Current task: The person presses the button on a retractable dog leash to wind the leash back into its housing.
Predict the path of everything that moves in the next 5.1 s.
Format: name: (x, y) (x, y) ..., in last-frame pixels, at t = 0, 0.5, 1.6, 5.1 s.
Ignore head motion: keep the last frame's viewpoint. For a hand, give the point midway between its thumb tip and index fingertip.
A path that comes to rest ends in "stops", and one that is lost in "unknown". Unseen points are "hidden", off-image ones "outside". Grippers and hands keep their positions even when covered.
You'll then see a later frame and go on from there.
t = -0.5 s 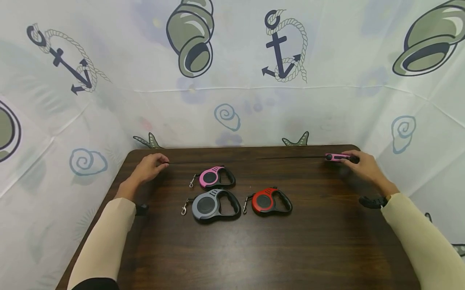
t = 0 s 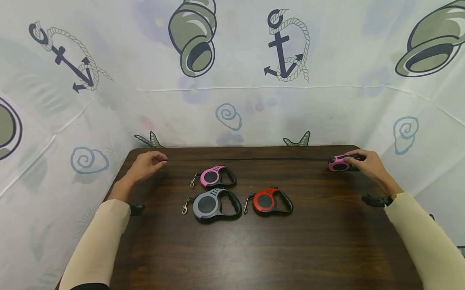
pink retractable dog leash: (344, 164) (350, 164) (360, 168) (359, 168)
left hand: (160, 161) (158, 162) (154, 169) (153, 168)
right hand: (338, 157) (347, 157) (357, 160) (358, 156)

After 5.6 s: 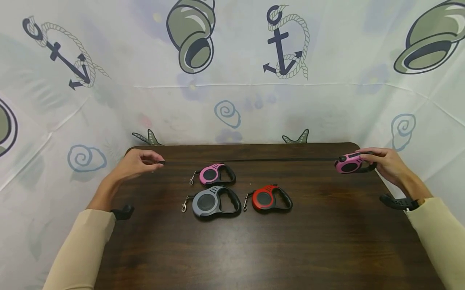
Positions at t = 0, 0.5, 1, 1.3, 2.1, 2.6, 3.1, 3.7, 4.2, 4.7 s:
pink retractable dog leash: (354, 164) (347, 164) (341, 164) (338, 165) (326, 165) (320, 166) (314, 168) (308, 170) (300, 171) (293, 172)
left hand: (157, 165) (161, 164) (163, 164) (165, 165) (172, 165) (177, 164) (183, 165) (188, 165) (192, 167) (197, 167)
right hand: (351, 155) (344, 155) (337, 155) (335, 156) (324, 156) (317, 157) (312, 159) (304, 161) (297, 163) (291, 163)

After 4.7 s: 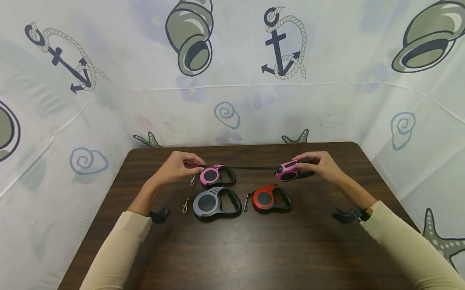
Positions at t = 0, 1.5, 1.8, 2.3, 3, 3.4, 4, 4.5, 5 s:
pink retractable dog leash: (293, 172) (278, 171) (276, 171) (271, 172) (266, 174) (264, 174) (264, 175) (267, 173) (267, 170)
left hand: (197, 168) (213, 171) (216, 172) (220, 173) (230, 175) (233, 176) (238, 176) (242, 174) (245, 170)
right hand: (290, 163) (275, 163) (273, 163) (268, 164) (262, 166) (260, 166) (260, 166) (263, 163) (264, 159)

